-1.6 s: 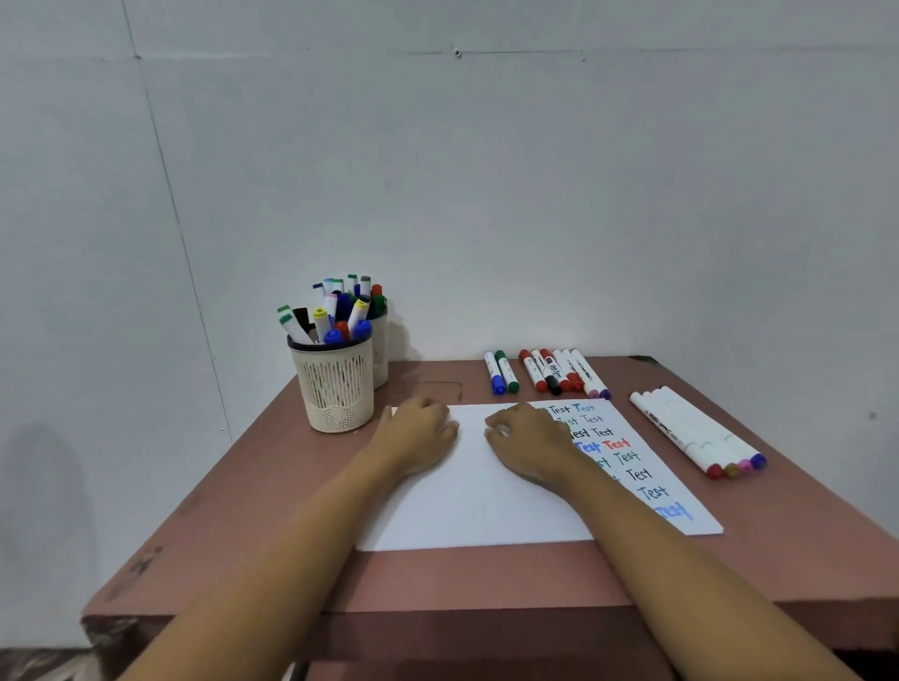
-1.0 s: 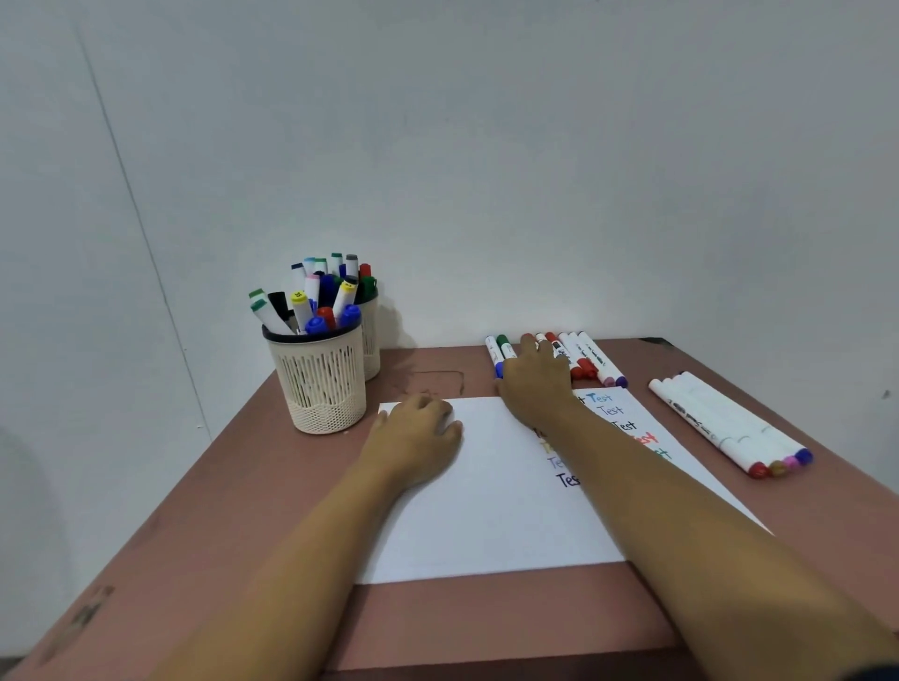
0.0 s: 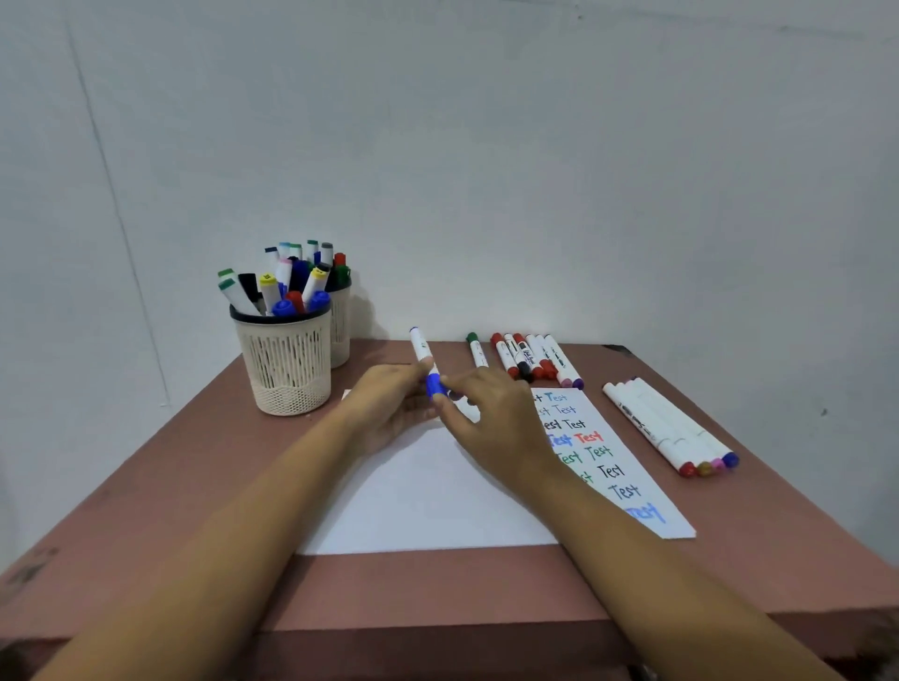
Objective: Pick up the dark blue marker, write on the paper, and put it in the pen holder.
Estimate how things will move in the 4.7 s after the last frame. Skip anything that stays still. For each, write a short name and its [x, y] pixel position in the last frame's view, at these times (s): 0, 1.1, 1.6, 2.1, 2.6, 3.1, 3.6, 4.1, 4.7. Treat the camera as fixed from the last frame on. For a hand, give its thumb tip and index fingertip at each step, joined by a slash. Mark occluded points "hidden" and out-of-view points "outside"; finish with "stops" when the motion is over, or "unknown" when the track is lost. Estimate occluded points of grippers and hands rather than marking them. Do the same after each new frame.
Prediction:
dark blue whiteboard marker: [426, 361] [475, 374] [470, 368] [482, 383] [477, 371] [535, 367] [562, 389] [576, 417] [572, 420]
left hand: [433, 358]/[448, 381] [470, 388]/[450, 410] [461, 389]/[443, 394] [465, 394]/[445, 394] [474, 388]/[453, 403] [391, 394]/[404, 390] [392, 424]/[403, 414] [400, 423]/[406, 413] [400, 425]/[407, 414]
right hand: [442, 390]/[438, 387] [481, 344]/[487, 373] [480, 340]/[475, 373] [495, 352]/[495, 384] [487, 336]/[490, 366] [551, 337]/[527, 345] [525, 388]/[536, 401] [528, 435]/[546, 452] [529, 439]/[534, 455]

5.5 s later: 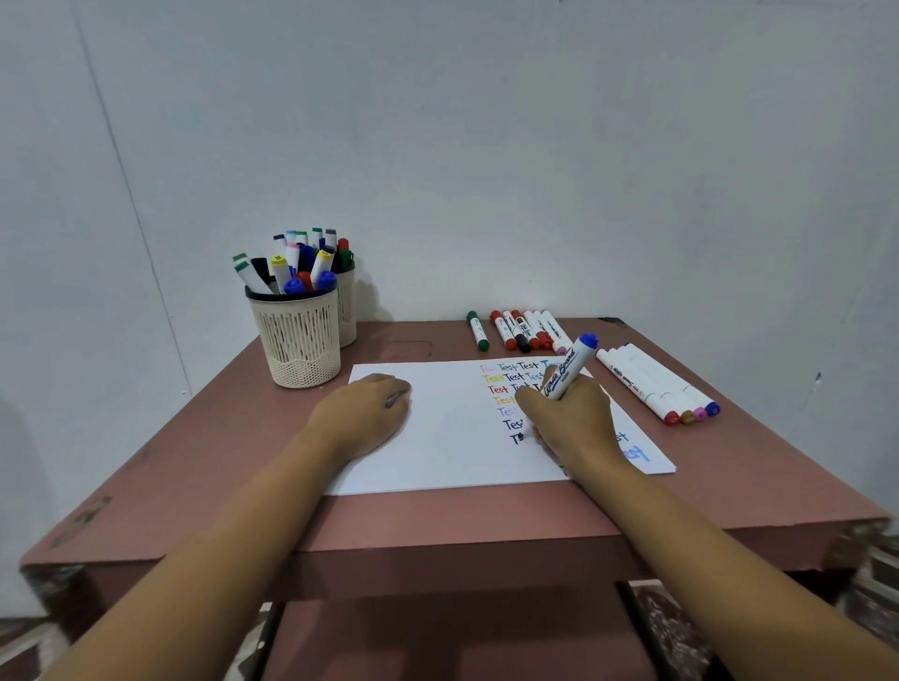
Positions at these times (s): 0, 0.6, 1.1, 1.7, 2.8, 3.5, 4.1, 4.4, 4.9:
dark blue whiteboard marker: [563, 376] [566, 371] [574, 371] [572, 370] [564, 326] [506, 340] [496, 347] [497, 346] [495, 338]
left hand: [404, 391]/[411, 386] [405, 391]/[412, 383] [404, 392]/[412, 382] [403, 389]/[411, 381] [406, 366]/[420, 369] [443, 376]/[440, 365] [458, 354]/[456, 372] [456, 349]/[459, 379] [457, 346]/[467, 372]
right hand: [524, 392]/[543, 407] [533, 390]/[558, 403] [540, 388]/[563, 402] [543, 387]/[563, 402] [532, 304]/[534, 342] [461, 336]/[469, 354] [498, 325]/[512, 357] [496, 325]/[506, 347] [488, 311]/[504, 342]

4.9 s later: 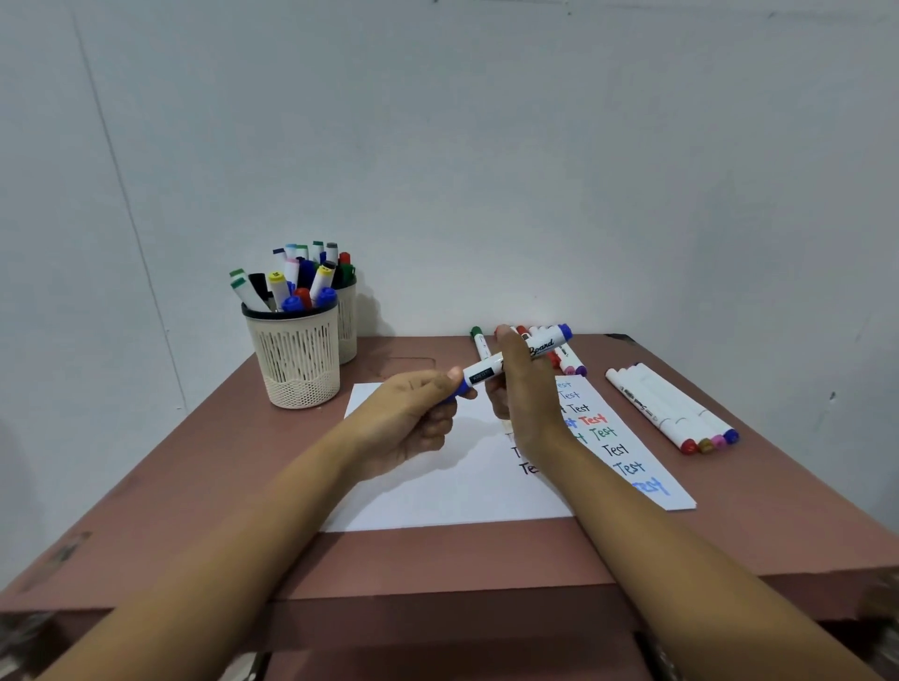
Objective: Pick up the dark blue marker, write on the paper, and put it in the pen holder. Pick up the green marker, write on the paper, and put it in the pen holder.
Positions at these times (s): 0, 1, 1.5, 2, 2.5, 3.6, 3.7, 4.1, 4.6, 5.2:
dark blue whiteboard marker: [503, 361] [372, 337] [288, 238] [268, 299] stops
green whiteboard marker: [482, 345] [482, 345] [482, 345] [482, 345] [482, 345] [477, 338] [477, 330] [472, 373] stops
left hand: [462, 370]/[473, 397] [360, 289]/[346, 275] [291, 192]/[275, 169] [281, 248]/[277, 276] [411, 282]/[408, 293] [420, 388]/[427, 388] [416, 380]/[423, 381] [447, 385]/[443, 372] [460, 388]/[446, 393] [469, 389]/[451, 406]
right hand: [496, 332]/[513, 365] [464, 413]/[468, 397] [462, 412]/[465, 396] [462, 411]/[465, 395] [465, 401]/[464, 395] [497, 343]/[489, 340] [494, 334]/[490, 333] [506, 346]/[494, 368] [481, 345]/[488, 374] [484, 340]/[496, 374]

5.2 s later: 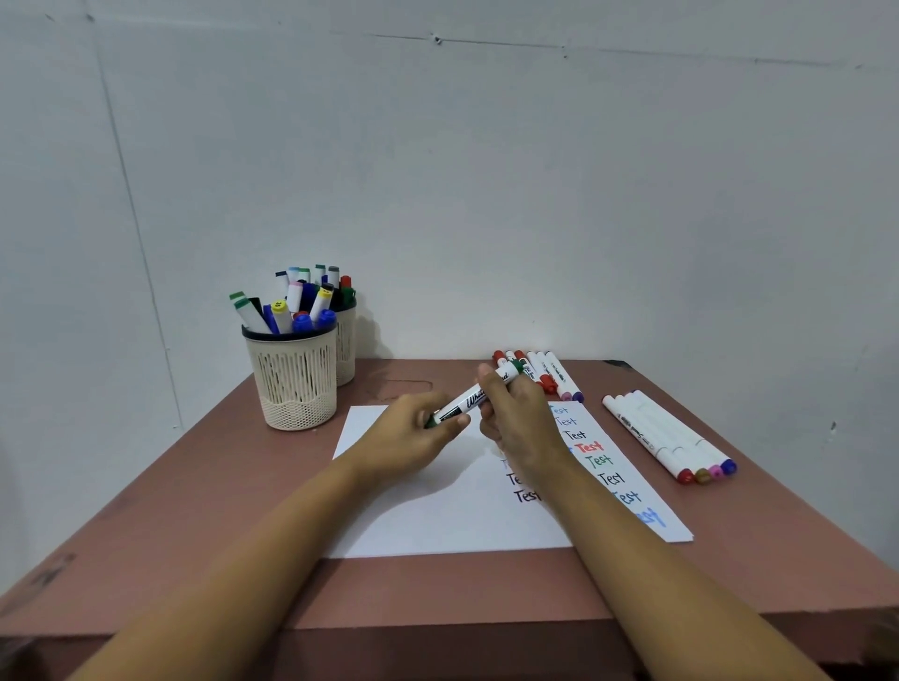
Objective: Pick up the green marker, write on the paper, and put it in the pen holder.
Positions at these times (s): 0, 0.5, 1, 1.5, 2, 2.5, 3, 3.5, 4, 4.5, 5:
green whiteboard marker: [471, 399] [467, 400] [549, 392] [578, 431] [577, 432] [579, 426] [576, 425] [579, 425] [588, 424] [585, 424] [609, 424]
left hand: [465, 414]/[446, 431] [461, 416]/[448, 414] [396, 405]/[408, 379] [399, 440]/[409, 431] [395, 438]/[410, 431] [394, 439]/[410, 431] [394, 439]/[410, 434] [394, 439]/[409, 431] [393, 439]/[409, 431] [393, 438]/[409, 430] [372, 419]/[387, 415]
right hand: [480, 365]/[491, 399] [462, 378]/[469, 388] [530, 377]/[531, 379] [538, 453]/[559, 464] [537, 454]/[558, 464] [538, 453]/[548, 459] [541, 452]/[553, 460] [545, 449]/[554, 453] [550, 446]/[561, 460] [551, 447]/[562, 456] [562, 441]/[566, 448]

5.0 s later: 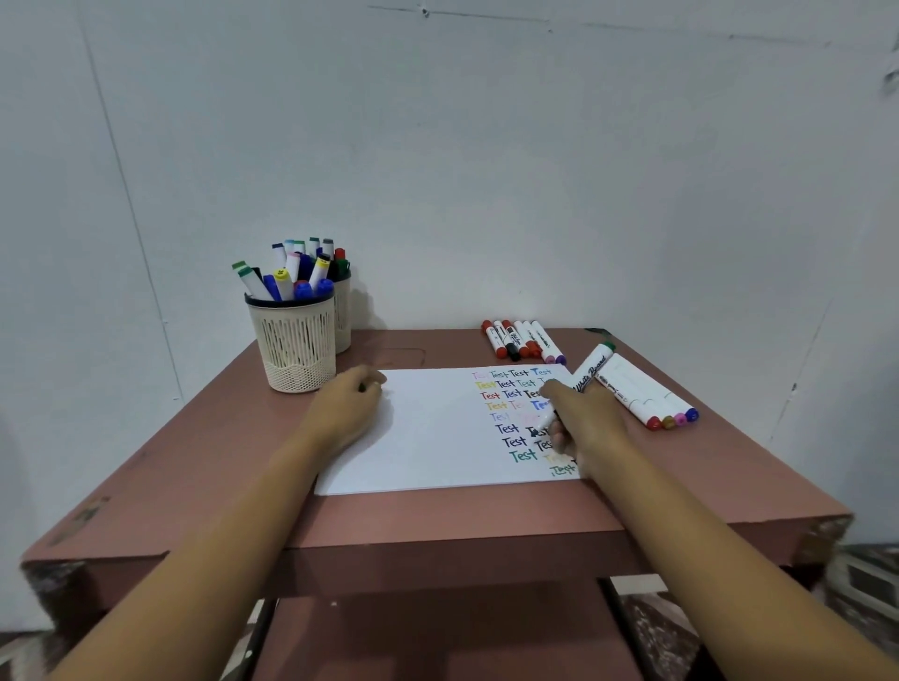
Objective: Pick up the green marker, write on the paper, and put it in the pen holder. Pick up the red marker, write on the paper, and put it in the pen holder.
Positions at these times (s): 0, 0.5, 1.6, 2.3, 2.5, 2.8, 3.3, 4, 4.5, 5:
green whiteboard marker: [586, 375] [562, 341] [475, 356] [471, 350] [468, 352] [402, 344] [299, 230] [271, 286] [263, 284] [263, 284]
left hand: [371, 380]/[385, 377] [406, 382]/[418, 368] [443, 375]/[444, 388] [433, 358]/[446, 375] [423, 359]/[432, 363] [374, 325]/[379, 324] [280, 185]/[272, 171] [269, 244]/[287, 271] [423, 311]/[427, 308] [416, 385]/[422, 378]
right hand: [545, 395]/[549, 400] [529, 333]/[522, 361] [453, 344]/[455, 364] [450, 336]/[444, 355] [460, 331]/[455, 356] [494, 354]/[484, 363] [454, 399]/[461, 387] [455, 398]/[461, 387] [466, 392]/[462, 386] [496, 343]/[498, 346]

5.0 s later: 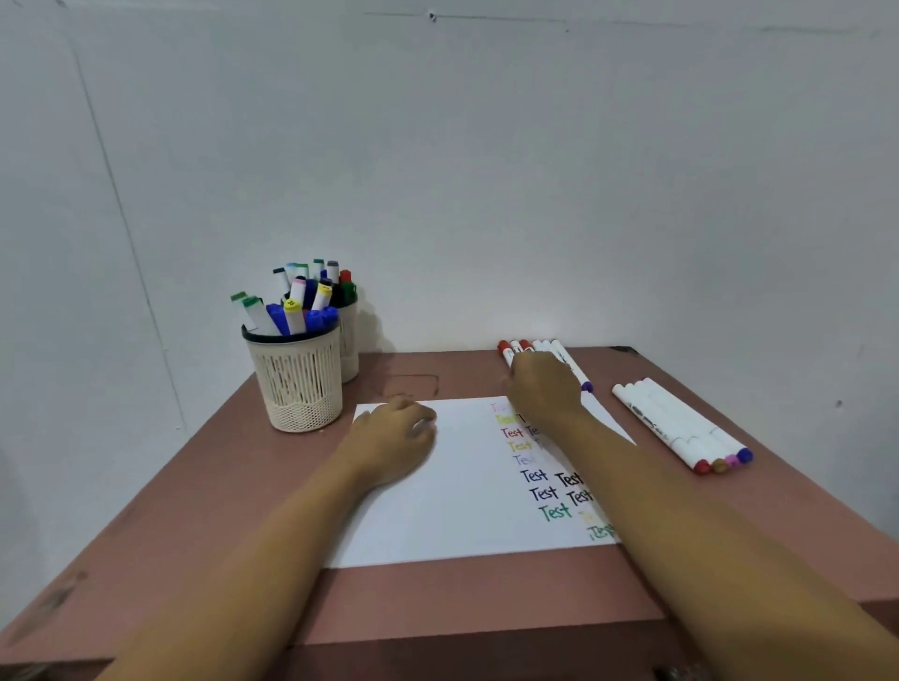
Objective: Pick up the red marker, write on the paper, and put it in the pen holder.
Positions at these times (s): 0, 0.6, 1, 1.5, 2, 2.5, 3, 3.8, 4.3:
red whiteboard marker: [510, 358] [502, 358] [482, 351] [472, 382] [482, 391] [476, 382] [542, 378] [605, 447] [610, 442]
left hand: [430, 420]/[436, 410] [429, 417]/[439, 411] [428, 405]/[431, 381] [452, 397]/[445, 388] [475, 406]/[456, 431] [472, 402]/[483, 403] [419, 403]/[436, 375] [419, 449]/[435, 436] [418, 451]/[435, 437]
right hand: [516, 371]/[518, 373] [523, 366]/[520, 353] [508, 342]/[509, 343] [479, 353]/[475, 387] [480, 364]/[495, 394] [471, 358]/[480, 390] [522, 358]/[523, 358] [555, 458]/[586, 477] [560, 455]/[590, 477]

